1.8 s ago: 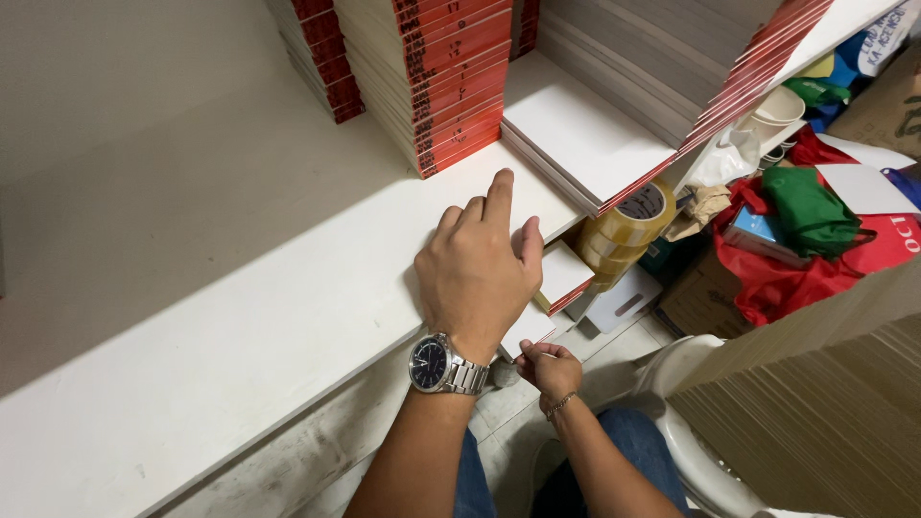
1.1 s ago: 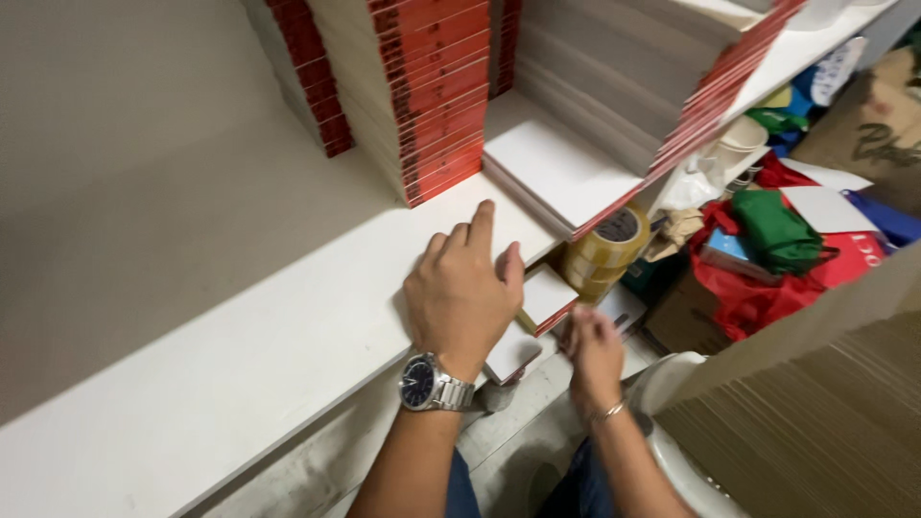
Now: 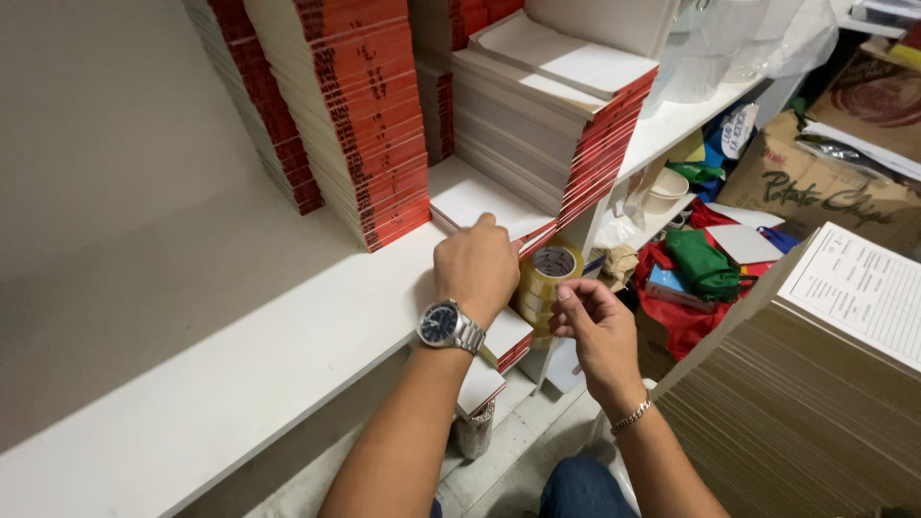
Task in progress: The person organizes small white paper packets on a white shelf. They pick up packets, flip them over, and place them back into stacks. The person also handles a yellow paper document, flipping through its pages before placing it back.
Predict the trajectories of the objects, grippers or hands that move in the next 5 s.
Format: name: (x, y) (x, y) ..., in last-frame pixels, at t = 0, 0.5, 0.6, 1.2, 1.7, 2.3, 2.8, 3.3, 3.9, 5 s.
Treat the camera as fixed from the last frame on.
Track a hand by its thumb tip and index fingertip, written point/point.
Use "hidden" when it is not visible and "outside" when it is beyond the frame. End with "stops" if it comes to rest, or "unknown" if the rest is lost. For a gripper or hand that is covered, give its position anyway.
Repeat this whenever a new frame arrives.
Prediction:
long blank white pad with red binding: (482, 204) (522, 246) (531, 259) (502, 414) (463, 366) (464, 365) (465, 364) (486, 382) stops
left hand: (516, 259)/(496, 259) (556, 335)/(555, 316) (549, 346)/(537, 336) (502, 454)/(493, 435) (458, 388)/(447, 378) (455, 396)/(428, 376) (457, 396)/(426, 376) (495, 374)/(488, 373) (522, 268)/(503, 265) (531, 306)/(525, 323)
right hand: (565, 296)/(562, 295) (564, 304)/(566, 294) (570, 320)/(574, 310) (589, 448)/(581, 439) (593, 456)/(585, 450) (603, 453)/(587, 454) (613, 454)/(597, 454) (600, 437)/(586, 436) (604, 360)/(590, 355) (534, 257)/(539, 266)

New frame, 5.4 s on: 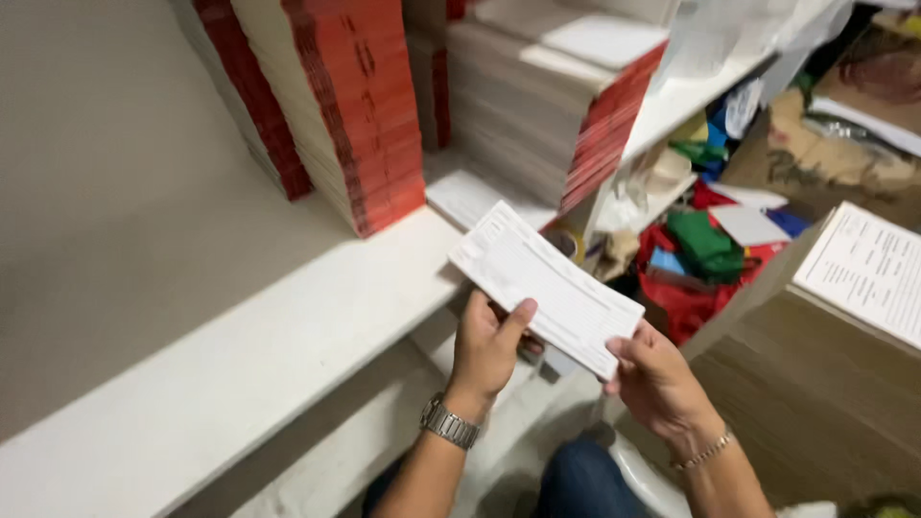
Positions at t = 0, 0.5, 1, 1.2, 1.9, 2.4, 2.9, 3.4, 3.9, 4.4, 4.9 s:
long printed form pad: (547, 289) (489, 382) (459, 357) (458, 357) (461, 358) (456, 356) (434, 337) stops
long printed form pad: (478, 196) (478, 196) (478, 196) (478, 196) (478, 196) (478, 196) (478, 196) (483, 194) (501, 217) (558, 335) (479, 371)
left hand: (531, 308)/(520, 291) (463, 385)/(460, 375) (426, 360)/(424, 361) (429, 360)/(425, 363) (431, 360)/(430, 366) (447, 378)/(430, 358) (523, 267)/(497, 233) (516, 249)/(495, 234) (548, 290)/(531, 290) (531, 354)/(532, 345) (451, 382)/(447, 373)
right hand: (601, 347)/(588, 320) (533, 423)/(530, 411) (484, 384)/(495, 374) (487, 378)/(498, 373) (489, 383)/(503, 372) (531, 311)/(531, 311) (544, 243)/(545, 240) (550, 239)/(544, 236) (549, 261)/(550, 256) (604, 400)/(595, 379) (511, 403)/(520, 395)

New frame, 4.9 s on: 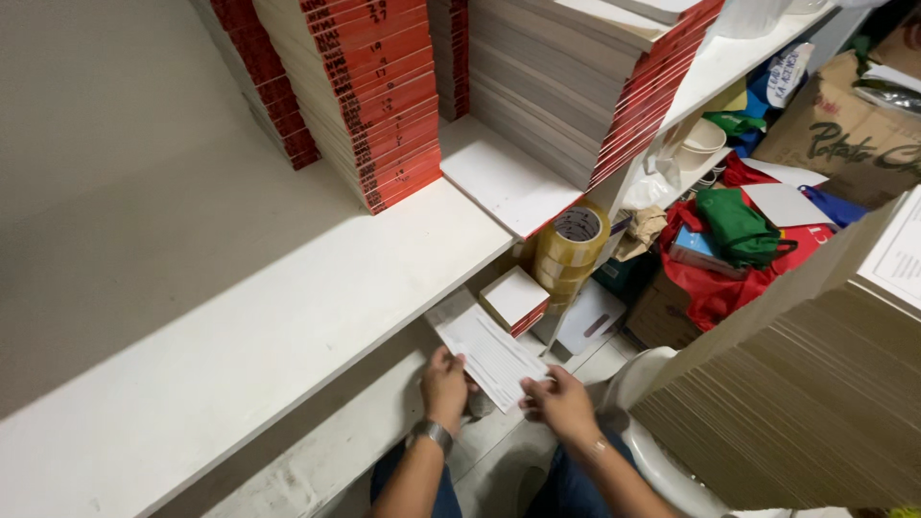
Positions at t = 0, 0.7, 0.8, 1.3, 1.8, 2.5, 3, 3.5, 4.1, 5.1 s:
long printed form pad: (492, 354) (474, 337) (474, 339) (474, 337) (474, 337) (463, 328) (463, 328) hidden hidden hidden
long blank white pad with red binding: (507, 176) (507, 176) (507, 176) (507, 176) (507, 176) (514, 191) (563, 299) (489, 354) (472, 335) (473, 333)
left hand: (463, 364)/(459, 354) (454, 349)/(454, 350) (453, 349)/(448, 348) (464, 353)/(450, 336) (473, 351)/(443, 334) (495, 356)/(486, 339) (524, 359)/(509, 322) (465, 362)/(438, 340) (444, 350)/(439, 344) (467, 345)/(436, 338)
right hand: (525, 388)/(534, 379) (503, 358)/(517, 348) (503, 361)/(517, 350) (501, 366)/(517, 348) (528, 350)/(530, 339) (551, 228)/(567, 245) (590, 372)/(609, 338) (517, 388)/(528, 367) (501, 360)/(516, 354) (512, 359)/(521, 351)

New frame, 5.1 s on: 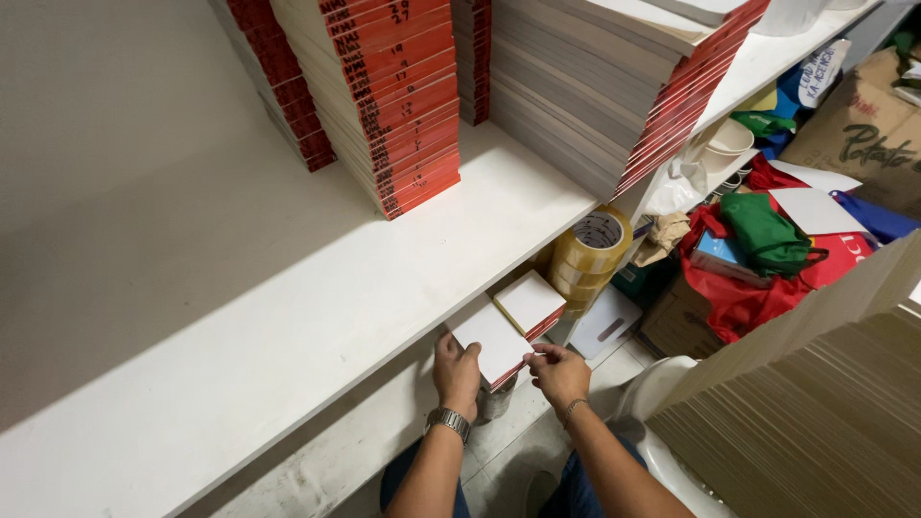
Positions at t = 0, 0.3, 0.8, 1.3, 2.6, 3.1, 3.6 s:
long white pads with curled ends: outside outside outside outside (701, 25) (579, 354) (510, 370)
left hand: (482, 349)/(450, 339) (491, 349)/(458, 349) (487, 364)/(459, 360) (514, 355)/(511, 342) (599, 332)/(595, 297) (561, 382)/(542, 334) (459, 338)/(465, 347)
right hand: (527, 364)/(536, 356) (531, 363)/(539, 354) (546, 384)/(546, 370) (671, 222)/(681, 204) (775, 145)/(775, 129) (650, 435)/(675, 398) (543, 413)/(552, 379)

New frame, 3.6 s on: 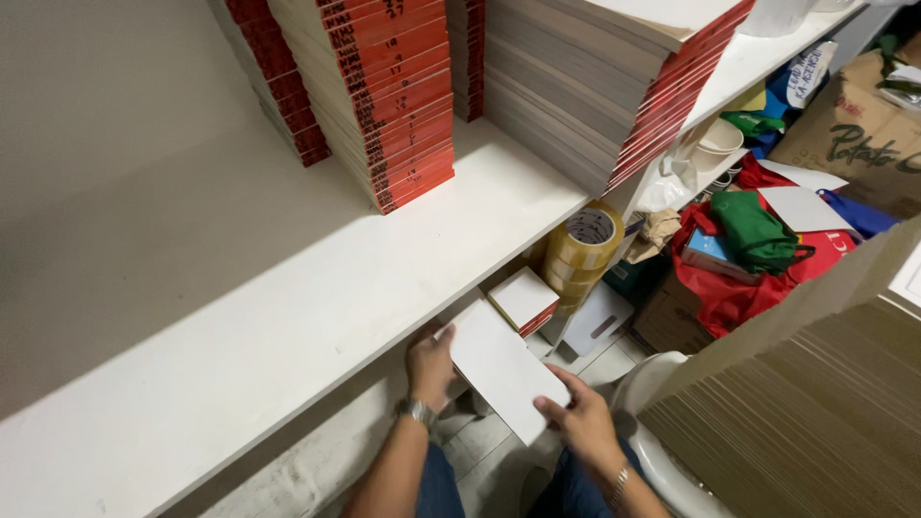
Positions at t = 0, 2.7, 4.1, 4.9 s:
long white pads with curled ends: (504, 368) (468, 346) stops
small cream pad with red binding: hidden hidden outside (213, 300)
left hand: (452, 336)/(458, 345) (400, 388)/(414, 355) (275, 371)/(297, 332) (207, 342)/(157, 292)
right hand: (536, 411)/(545, 377) outside (257, 41)/outside (389, 65)/outside

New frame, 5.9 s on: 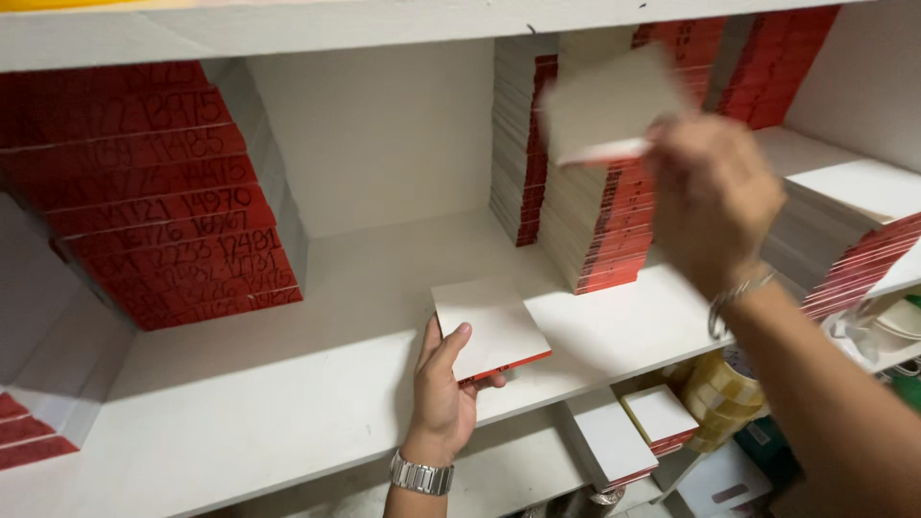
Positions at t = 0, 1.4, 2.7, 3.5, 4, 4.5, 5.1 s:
small cream pad with red binding: (489, 328) (497, 349) outside (556, 445) (563, 434) stops
small cream pad with red binding: (616, 105) (493, 328) outside (555, 439) (563, 431) stops
left hand: (470, 336)/(467, 311) (469, 367)/(452, 329) outside (535, 456)/(526, 447) (581, 478)/(566, 444) (582, 353)/(581, 322) (560, 348)/(560, 326)
right hand: (672, 146)/(652, 157) (544, 337)/(529, 308) outside unknown

